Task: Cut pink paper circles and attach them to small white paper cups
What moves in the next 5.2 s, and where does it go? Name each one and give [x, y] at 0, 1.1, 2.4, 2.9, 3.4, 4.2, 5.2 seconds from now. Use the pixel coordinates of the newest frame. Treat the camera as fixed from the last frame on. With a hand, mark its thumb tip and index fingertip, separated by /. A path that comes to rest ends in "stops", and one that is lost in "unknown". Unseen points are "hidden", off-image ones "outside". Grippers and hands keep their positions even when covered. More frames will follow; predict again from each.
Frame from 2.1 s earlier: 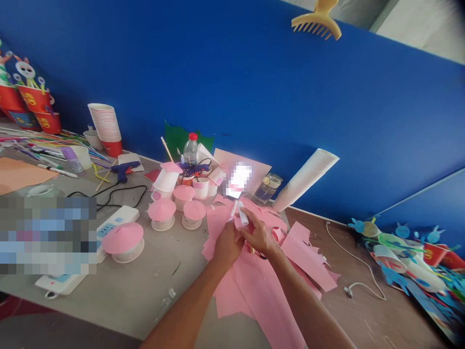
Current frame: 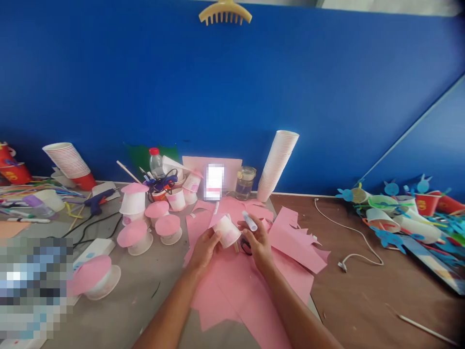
white paper cup with pink circle top: [227, 232] [216, 234] [235, 242] [234, 242] [234, 242] [235, 243] [243, 260]
small white glue tube: [250, 222] [248, 224] [251, 224] [251, 225] [252, 223] [257, 222] [239, 233]
left hand: [222, 230]/[224, 234] [209, 228]/[223, 232] [223, 235]/[228, 241] [224, 235]/[229, 240] [222, 235]/[227, 241] [225, 238]/[232, 247] [241, 259]/[233, 257]
right hand: [245, 228]/[248, 215] [243, 230]/[246, 216] [246, 229]/[248, 217] [246, 228]/[248, 217] [246, 229]/[248, 217] [253, 233]/[255, 215] [240, 248]/[233, 224]

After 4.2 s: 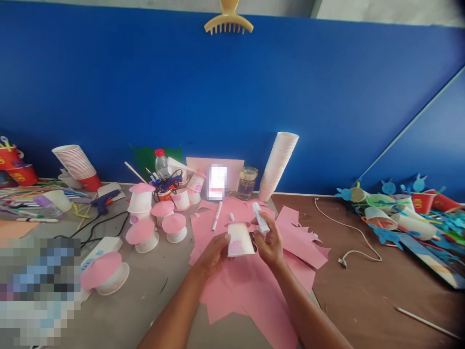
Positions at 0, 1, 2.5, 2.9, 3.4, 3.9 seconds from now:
white paper cup with pink circle top: [240, 239] [248, 255] [228, 228] [228, 228] [223, 230] [223, 229]
small white glue tube: [261, 219] [244, 230] [257, 221] [247, 211] [227, 218] [228, 217]
left hand: [231, 234]/[237, 244] [246, 254]/[237, 253] [228, 235]/[223, 233] [226, 237]/[223, 230] stops
right hand: [257, 230]/[259, 212] [245, 244]/[238, 221] [254, 230]/[256, 212] [243, 222]/[245, 205] [224, 229]/[222, 211] [224, 230]/[225, 211]

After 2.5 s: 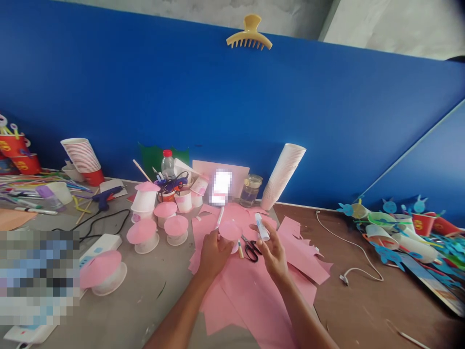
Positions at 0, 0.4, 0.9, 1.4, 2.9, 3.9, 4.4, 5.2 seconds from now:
small white glue tube: [262, 229] [252, 218] [231, 224] [232, 223] [236, 223] [235, 223] [234, 223] [248, 218]
right hand: [259, 238]/[261, 220] [248, 229]/[250, 212] [227, 235]/[226, 217] [227, 236]/[229, 216] [230, 236]/[234, 216] unknown

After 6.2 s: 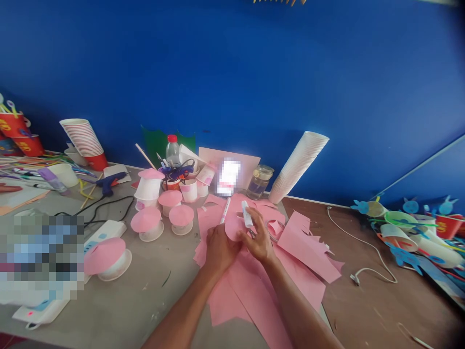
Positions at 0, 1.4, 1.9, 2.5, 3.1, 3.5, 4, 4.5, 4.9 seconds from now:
white paper cup with pink circle top: [234, 230] [234, 230] [234, 231] [233, 230] [233, 229] [231, 229] [226, 224] [208, 245] [166, 235]
small white glue tube: [247, 215] [244, 218] [245, 217] [244, 218] [254, 211] [260, 213] [251, 214] stops
left hand: [241, 237]/[236, 232] [241, 242]/[236, 230] [240, 240]/[233, 231] [239, 240]/[233, 234] [238, 236]/[229, 223] [235, 235]/[226, 223] [234, 232]/[225, 222] [211, 254]/[203, 241] [173, 243]/[161, 232]
right hand: [239, 229]/[244, 210] [238, 230]/[241, 211] [238, 230]/[244, 212] [236, 231]/[244, 211] [248, 220]/[254, 204] [255, 218]/[260, 206] [251, 223]/[252, 207] stops

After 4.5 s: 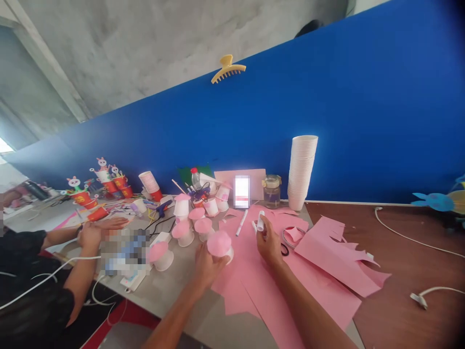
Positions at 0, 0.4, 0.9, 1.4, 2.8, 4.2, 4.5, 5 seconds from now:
white paper cup with pink circle top: [221, 247] [191, 238] [199, 215] stops
small white glue tube: [260, 222] [260, 222] [260, 221] [260, 221] [262, 221] [248, 228] [242, 229] [237, 227]
left hand: [224, 255]/[219, 244] [196, 244]/[189, 237] [202, 221]/[195, 214] [201, 229]/[192, 220] [238, 232]/[239, 229] [241, 232]/[241, 231] [237, 228]/[238, 235] [232, 225]/[232, 232]
right hand: [260, 230]/[260, 216] [260, 230]/[260, 217] [260, 230]/[260, 216] [260, 230]/[260, 216] [259, 225]/[261, 216] [249, 227]/[247, 226] [245, 228]/[241, 227] [241, 230]/[245, 230]

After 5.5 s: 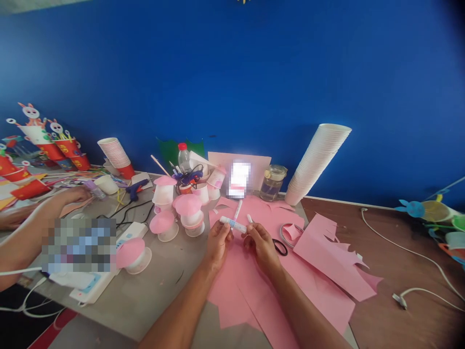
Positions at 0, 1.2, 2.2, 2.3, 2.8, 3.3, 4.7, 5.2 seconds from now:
small white glue tube: [235, 225] [235, 226] [247, 228] [246, 229] [245, 233] [245, 233] [254, 229] [252, 225]
left hand: [230, 222]/[228, 228] [231, 223]/[230, 225] [241, 235]/[242, 231] [242, 237]/[244, 231] [238, 240]/[240, 226] [239, 240]/[240, 225] [235, 239]/[238, 235] [244, 245]/[249, 242]
right hand: [248, 225]/[248, 232] [245, 229]/[243, 228] [257, 221]/[255, 227] [256, 222]/[254, 227] [250, 227]/[250, 231] [248, 229]/[247, 232] [253, 229]/[253, 223] [256, 232]/[253, 219]

